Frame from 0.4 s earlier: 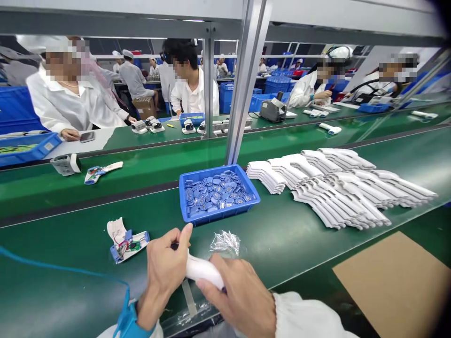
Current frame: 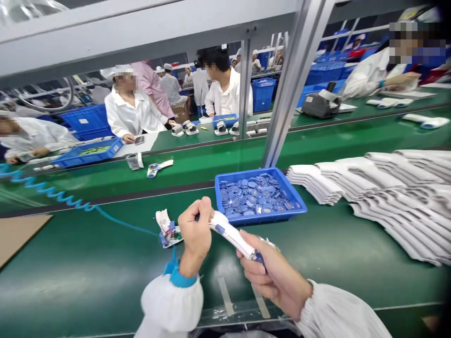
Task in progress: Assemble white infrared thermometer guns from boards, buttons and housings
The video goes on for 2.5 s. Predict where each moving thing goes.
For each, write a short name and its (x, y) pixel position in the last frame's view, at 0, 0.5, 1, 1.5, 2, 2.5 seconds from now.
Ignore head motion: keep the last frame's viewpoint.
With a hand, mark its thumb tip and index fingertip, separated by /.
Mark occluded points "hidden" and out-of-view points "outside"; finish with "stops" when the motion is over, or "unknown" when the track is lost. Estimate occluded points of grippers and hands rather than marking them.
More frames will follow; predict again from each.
white infrared thermometer gun: (233, 236) (213, 245) (208, 251) (216, 255) (236, 196) (249, 156)
thermometer body with circuit board: (158, 168) (158, 168) (158, 168) (158, 168) (158, 168) (207, 151)
left hand: (205, 195)/(213, 213) (200, 197)/(198, 219) (199, 203)/(198, 225) (201, 254)/(197, 247) (178, 161)/(173, 160) (209, 154)/(209, 157)
right hand: (242, 232)/(238, 256) (213, 252)/(216, 258) (211, 261)/(213, 262) (234, 255)/(235, 241) unknown

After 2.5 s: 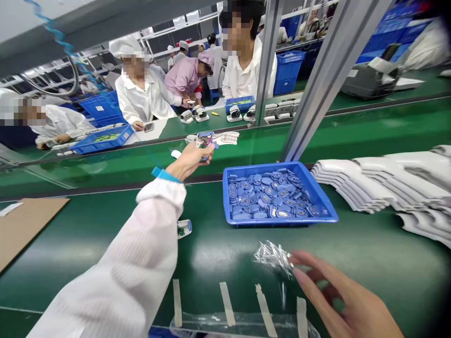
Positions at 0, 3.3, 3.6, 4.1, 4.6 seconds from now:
thermometer body with circuit board: (211, 141) hidden hidden (238, 282) (223, 284)
right hand: (299, 280)/(294, 259) outside unknown

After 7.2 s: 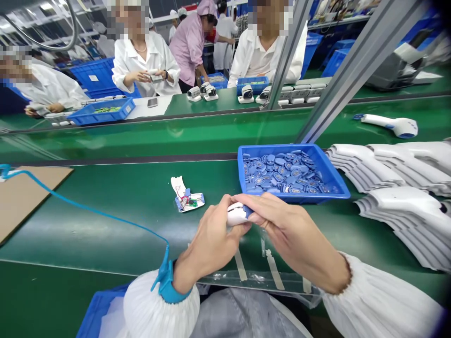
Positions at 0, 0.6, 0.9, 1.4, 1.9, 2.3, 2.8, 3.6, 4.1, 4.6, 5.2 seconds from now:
thermometer body with circuit board: (237, 214) (242, 225) (252, 248) (241, 246) (235, 249) (174, 122) stops
thermometer body with circuit board: (186, 197) (186, 197) (186, 197) (186, 197) (186, 197) (186, 197) (195, 193) (248, 225) (246, 234) (256, 235) (262, 242)
white housing half shell: (410, 200) (410, 200) (410, 200) (410, 200) (410, 200) (410, 200) (410, 200) (410, 200) (410, 200) (349, 221) (267, 250)
small blue oval cap: (247, 211) (271, 222) (269, 238) (267, 264) hidden hidden hidden hidden hidden hidden hidden
left hand: (246, 222)/(242, 213) (230, 210)/(230, 224) (239, 208)/(233, 234) (217, 202)/(223, 225) (221, 213)/(210, 226) (158, 136)/(155, 144) (178, 196)/(174, 200) (238, 233)/(246, 231) (253, 231)/(248, 227) (254, 225)/(255, 232) (266, 253)/(260, 240)
right hand: (250, 214)/(231, 200) (256, 224)/(251, 220) (250, 251)/(259, 252) (241, 248)/(242, 264) (265, 238)/(259, 241) (238, 228)/(235, 223) (191, 209)/(200, 205) (283, 251)/(280, 251) (377, 232)/(386, 233) unknown

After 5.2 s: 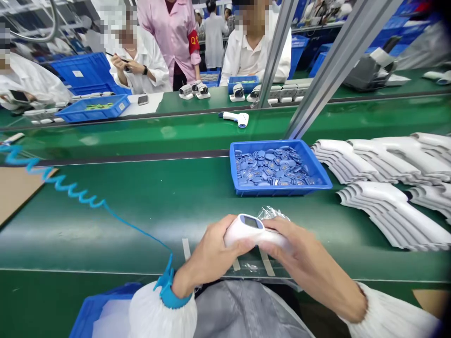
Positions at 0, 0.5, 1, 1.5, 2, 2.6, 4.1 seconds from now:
thermometer body with circuit board: (254, 231) (264, 251) (259, 242) (270, 240) (212, 209) (233, 227) (234, 236)
white housing half shell: (258, 238) (253, 267) (258, 257) (262, 248) hidden hidden hidden
left hand: (257, 240)/(252, 229) (275, 268)/(265, 245) (277, 266)/(277, 260) (281, 258)/(271, 244) (209, 219)/(208, 207) (234, 198)/(238, 209) (217, 209)/(208, 234)
right hand: (260, 238)/(256, 226) (265, 217)/(274, 249) (262, 216)/(274, 252) (269, 216)/(269, 238) (253, 173)/(247, 171) (251, 184)/(244, 182) (232, 242)/(234, 247)

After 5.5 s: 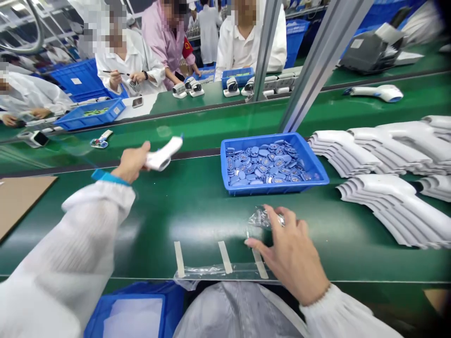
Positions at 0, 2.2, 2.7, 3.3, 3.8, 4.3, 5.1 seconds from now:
thermometer body with circuit board: (163, 154) (318, 103) stops
thermometer body with circuit board: (101, 140) (101, 140) (144, 126) (155, 129) (204, 259) (218, 266) (184, 228)
left hand: (151, 145)/(150, 158) (197, 196)/(199, 196) (161, 140)/(157, 139) (171, 155)/(171, 159) (237, 251)/(235, 249) (255, 264)/(259, 254) (234, 220)/(234, 214)

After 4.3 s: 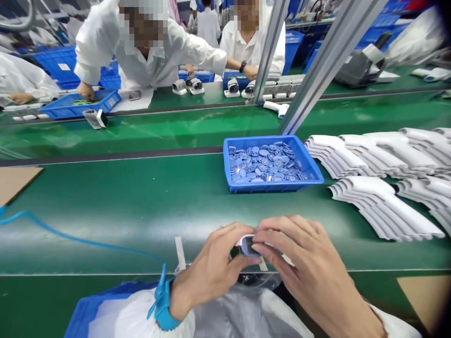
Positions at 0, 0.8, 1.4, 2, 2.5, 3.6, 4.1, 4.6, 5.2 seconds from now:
thermometer body with circuit board: (249, 246) (232, 212) (236, 220) (253, 216) (240, 218) (248, 241) (242, 248) (244, 250) (225, 260)
white housing half shell: (382, 190) (382, 190) (382, 190) (382, 190) (309, 208) (259, 256) (253, 261) (258, 267) hidden
left hand: (260, 255)/(263, 246) (239, 214)/(237, 209) (252, 227)/(252, 225) (236, 215)/(237, 218) (230, 212)/(236, 217) (235, 254)/(235, 224) (237, 261)/(237, 226) (240, 264)/(236, 230) (250, 253)/(251, 241)
right hand: (261, 238)/(254, 238) (287, 214)/(290, 215) (256, 233)/(235, 220) (377, 198)/(381, 191) (327, 225)/(330, 207) (261, 236)/(255, 258) (255, 270)/(239, 250) unknown

